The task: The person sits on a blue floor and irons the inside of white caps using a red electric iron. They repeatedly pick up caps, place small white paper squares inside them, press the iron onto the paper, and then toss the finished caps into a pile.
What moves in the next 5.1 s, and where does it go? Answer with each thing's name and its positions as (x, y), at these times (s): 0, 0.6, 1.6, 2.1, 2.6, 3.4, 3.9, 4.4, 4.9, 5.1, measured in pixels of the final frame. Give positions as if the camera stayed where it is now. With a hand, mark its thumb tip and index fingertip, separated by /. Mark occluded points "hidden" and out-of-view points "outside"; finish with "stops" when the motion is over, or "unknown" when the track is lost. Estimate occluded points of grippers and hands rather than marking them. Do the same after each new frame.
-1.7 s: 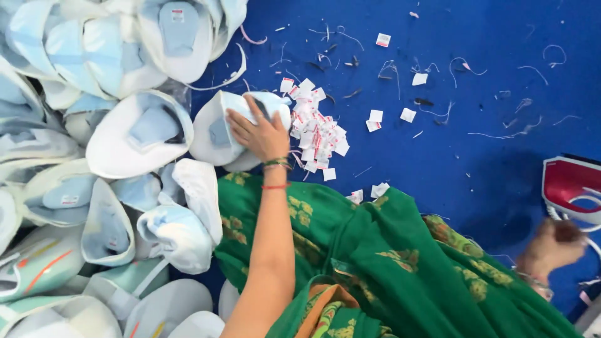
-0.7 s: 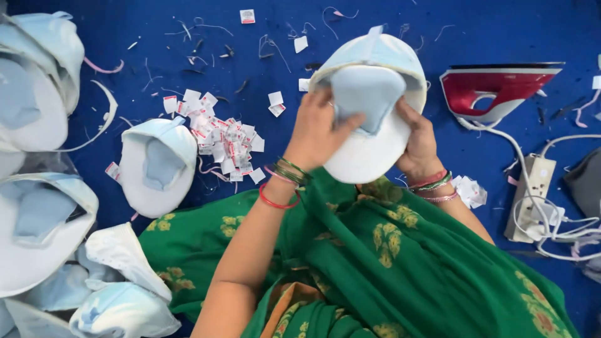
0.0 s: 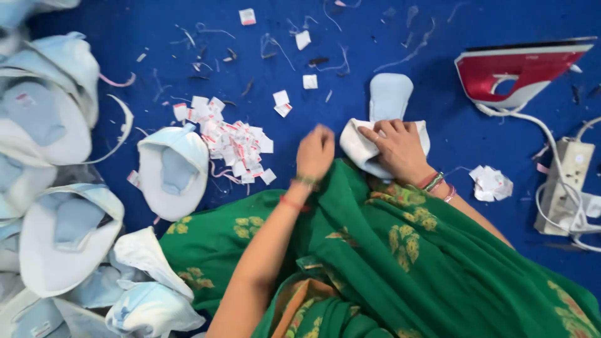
white and light blue cap: (385, 136) (376, 139) (378, 153) (372, 147) (371, 144) (371, 143) (369, 142) (371, 146) (372, 156) (375, 158)
small white paper label: (281, 98) (277, 100) (389, 114) (305, 115) (305, 115) hidden hidden (316, 164) (390, 110) (393, 108)
small white paper label: hidden hidden hidden (241, 89) (246, 93) (254, 98) stops
left hand: (331, 137)/(332, 135) (277, 110)/(267, 96) (369, 108)/(373, 103) (254, 101)/(248, 93) (268, 120)/(266, 110) (293, 182)/(282, 180) (292, 190)/(295, 187) (310, 159)/(312, 156) (385, 109)/(385, 101) (389, 105)/(389, 98)
right hand: (382, 149)/(364, 128) (380, 143)/(354, 130) (371, 152)/(360, 142) (370, 162)/(361, 138) (372, 157)/(359, 136) (374, 155)/(363, 134) (373, 155)/(362, 134) (374, 156)/(364, 134) (378, 147)/(385, 129) (381, 144)/(399, 117)

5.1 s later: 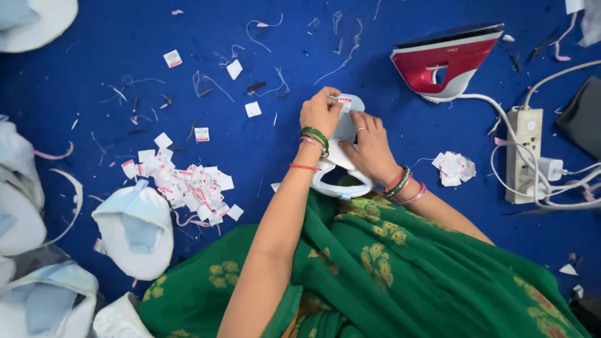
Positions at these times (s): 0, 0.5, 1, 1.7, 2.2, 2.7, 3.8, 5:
red electric iron: (443, 64) (443, 64) (446, 46) (367, 87) (360, 99) (361, 80) (428, 56) (437, 77)
white and light blue cap: (343, 155) (339, 153) (341, 146) (336, 148) (336, 151) (335, 149) outside hidden
white and light blue cap: (134, 231) (134, 231) (134, 231) (134, 231) (134, 231) (134, 231) (119, 240) (351, 121)
left hand: (340, 102)/(338, 94) (333, 134)/(339, 105) (330, 132)/(340, 102) (368, 164)/(353, 142) (365, 164)/(353, 142) (364, 164)/(353, 141) (156, 185)/(101, 186) (341, 111)/(331, 121)
right hand: (341, 144)/(351, 113) (345, 139)/(349, 103) (431, 69)/(457, 56) (342, 91)/(365, 72) (341, 104)/(358, 78) (333, 91)/(352, 63) (427, 79)/(438, 60) (386, 112)/(392, 85)

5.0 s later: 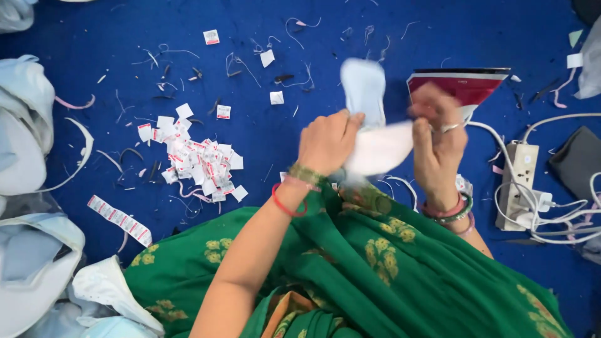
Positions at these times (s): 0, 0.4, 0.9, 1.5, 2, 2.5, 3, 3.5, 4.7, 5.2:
red electric iron: (457, 92) (457, 92) (457, 92) (457, 92) (457, 92) (451, 93) (397, 117) (386, 126) (394, 108) (417, 98)
white and light blue cap: (371, 127) (346, 144) (353, 150) (355, 160) (352, 161) (352, 160) (350, 162) (344, 161) (348, 174) hidden
small white paper label: hidden hidden (291, 156) (370, 118) (372, 115) (370, 116) hidden hidden hidden hidden
left hand: (363, 117)/(351, 126) (303, 129)/(302, 128) (293, 159)/(290, 155) (364, 114)/(366, 111) (354, 142)/(365, 121) (350, 138)/(365, 119) (357, 138)/(367, 122) (377, 175)/(374, 156) (373, 147)/(368, 135) (205, 63)/(202, 54)
right hand: (409, 119)/(416, 96) (351, 170)/(342, 141) (353, 152)/(341, 133) (365, 150)/(375, 127) (361, 148)/(372, 116) (433, 113)/(455, 107) (383, 118)/(398, 95) (378, 119)/(393, 94) (378, 100)/(401, 87) (440, 95)/(442, 77)

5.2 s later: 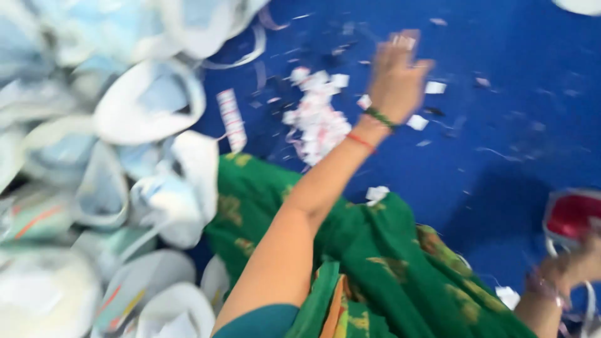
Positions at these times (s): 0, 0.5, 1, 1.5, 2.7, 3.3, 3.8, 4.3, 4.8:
red electric iron: (573, 221) outside outside outside outside outside outside outside outside
white and light blue cap: (150, 101) (199, 66) (509, 196) (505, 197) (461, 216) (449, 221) (429, 226) (430, 227) (440, 226)
small white paper label: (364, 101) (364, 101) (364, 101) (364, 101) (364, 101) (441, 154) (493, 196) (493, 197) (498, 193)
left hand: (425, 69)/(428, 61) (238, 77)/(220, 61) (499, 181)/(508, 180) (532, 218)/(544, 197) (351, 115)/(352, 113) (434, 150)/(443, 148) (491, 188)/(496, 191) (458, 200)/(481, 194) (460, 200)/(487, 191)
right hand: (582, 235)/(595, 222) (542, 213)/(579, 209) (527, 221)/(523, 207) (553, 220)/(539, 200) (479, 218)/(465, 198) (471, 223)/(461, 207) (475, 228)/(487, 208) (474, 224)/(489, 200) (595, 246)/outside

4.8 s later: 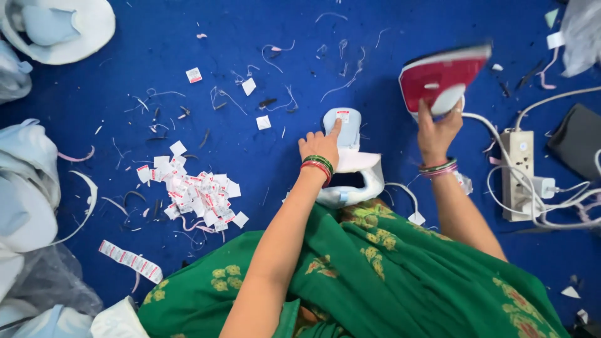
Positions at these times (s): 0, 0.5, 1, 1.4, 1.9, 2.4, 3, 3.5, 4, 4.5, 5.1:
red electric iron: (441, 80) (376, 111) (335, 125) (360, 116) (364, 90) (397, 65) (408, 101) (429, 93) stops
white and light blue cap: (347, 164) (345, 162) (323, 152) (348, 155) (351, 155) (338, 107) hidden hidden hidden hidden hidden
white and light blue cap: outside outside outside outside outside outside outside (0, 290) (323, 112) (348, 120) (331, 163)
left hand: (328, 144)/(339, 118) (343, 136)/(336, 126) (368, 162)/(356, 146) (380, 164)/(367, 150) (379, 169)/(366, 150) (366, 68)/(357, 54) (116, 273)/(78, 282) (70, 243)/(69, 249) (283, 102)/(300, 90) (343, 139)/(334, 122) (239, 143)/(236, 135)
right hand: (422, 99)/(446, 85) (351, 119)/(359, 96) (329, 114)/(335, 87) (353, 112)/(356, 88) (347, 87)/(360, 71) (390, 66)/(407, 53) (429, 98)/(435, 87) unknown

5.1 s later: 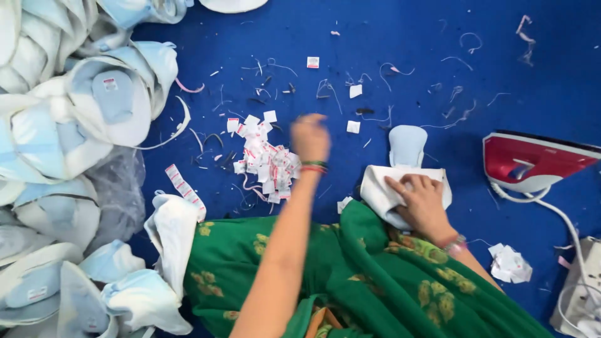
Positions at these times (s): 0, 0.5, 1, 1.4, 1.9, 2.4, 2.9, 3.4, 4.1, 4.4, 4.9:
red electric iron: (533, 161) (533, 161) (533, 161) (533, 161) (533, 161) (533, 161) (533, 161) (533, 161) (533, 161) (514, 147) (473, 153)
white and light blue cap: (406, 180) (399, 189) (398, 187) (397, 184) (409, 183) (408, 197) (411, 197) (407, 198) (407, 196) (406, 198) (408, 192)
small white paper label: (270, 116) (277, 113) (305, 108) (320, 94) (347, 71) (429, 160) (426, 156) (433, 159) (433, 158) (432, 160) hidden
left hand: (323, 126)/(324, 118) (281, 114)/(276, 107) (300, 107)/(301, 98) (86, 59)/(101, 61) (323, 64)/(322, 55) (424, 156)/(430, 154) (418, 155)/(418, 153) (412, 164)/(419, 156) (402, 179)/(422, 162) (403, 178)/(422, 162) (432, 220)/(424, 194)
right hand: (401, 203)/(389, 178) (392, 202)/(386, 179) (396, 198)/(385, 178) (395, 197)/(388, 175) (392, 199)/(388, 176) (405, 193)/(426, 174) (405, 189)/(425, 174) (412, 189)/(429, 163) (495, 187)/(525, 192) (508, 162)/(527, 160) (446, 154)/(468, 137)

